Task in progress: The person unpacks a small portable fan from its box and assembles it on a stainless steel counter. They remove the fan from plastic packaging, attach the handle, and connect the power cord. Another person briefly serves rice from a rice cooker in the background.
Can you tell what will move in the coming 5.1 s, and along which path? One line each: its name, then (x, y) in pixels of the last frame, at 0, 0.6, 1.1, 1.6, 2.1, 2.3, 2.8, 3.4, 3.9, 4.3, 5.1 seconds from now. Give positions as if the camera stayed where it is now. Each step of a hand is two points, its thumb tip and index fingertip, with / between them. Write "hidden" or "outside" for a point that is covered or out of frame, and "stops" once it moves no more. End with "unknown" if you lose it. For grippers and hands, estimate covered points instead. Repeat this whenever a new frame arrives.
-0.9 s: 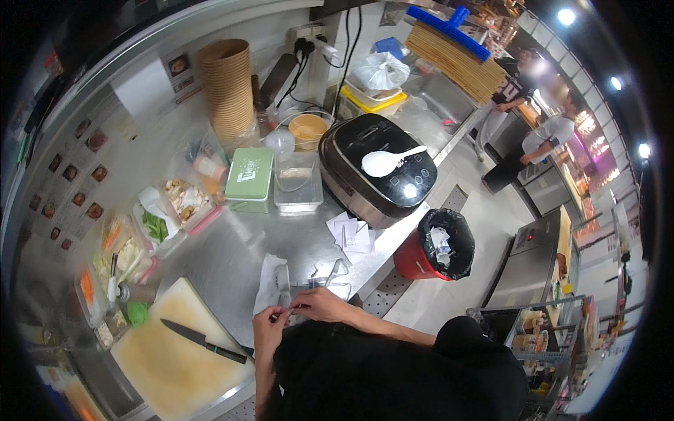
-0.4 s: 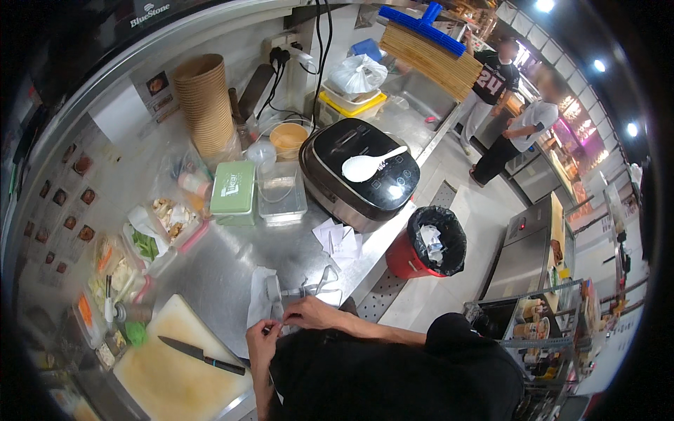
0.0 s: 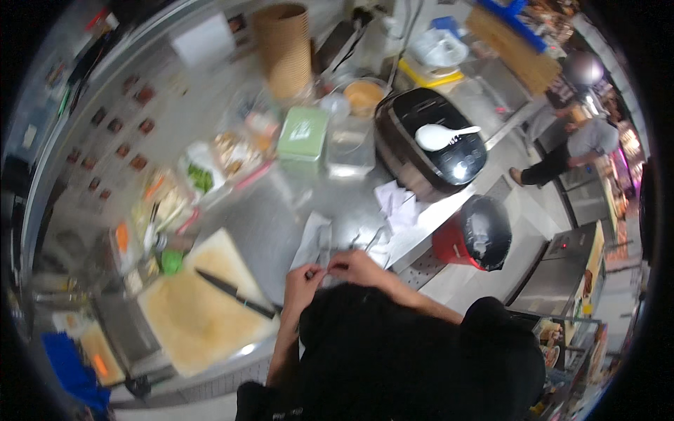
small clear plastic packet: (325, 272) (324, 277) (323, 276) (323, 263) (317, 272) (313, 269) (316, 268) (328, 268) (341, 262) stops
left hand: (323, 273)/(321, 271) (320, 284)/(320, 283) (318, 280)/(324, 277) (325, 271)/(320, 269) (312, 275)/(310, 274) (309, 270)/(305, 269) (313, 269)/(309, 269) (325, 270)/(325, 271) (321, 260)/(318, 261) stops
right hand: (332, 273)/(330, 269) (332, 273)/(334, 268) (332, 276)/(332, 271) (332, 269)/(330, 264) (323, 272)/(319, 266) (315, 268)/(314, 265) (318, 267)/(318, 265) (331, 266)/(329, 269) (341, 259)/(341, 262) (342, 262)/(342, 264) (339, 264)/(337, 265)

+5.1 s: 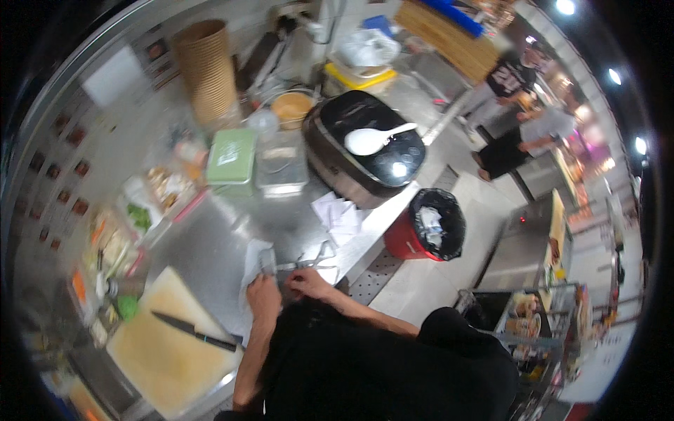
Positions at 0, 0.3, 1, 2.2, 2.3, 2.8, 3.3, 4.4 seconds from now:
small clear plastic packet: (288, 281) (286, 281) (291, 282) (289, 278) (288, 283) (286, 303) (271, 313) (285, 294)
left hand: (272, 284)/(270, 281) (271, 286)/(270, 282) (271, 282)/(269, 284) (270, 283)/(268, 280) (278, 284)/(277, 282) (292, 308)/(291, 311) (275, 315)/(273, 321) (280, 299)/(277, 298)
right hand: (288, 283)/(287, 284) (288, 281)/(286, 282) (290, 281)/(291, 285) (290, 279)/(294, 283) (294, 278)/(298, 285) (284, 301)/(283, 299) (272, 313)/(269, 313) (288, 292)/(288, 290)

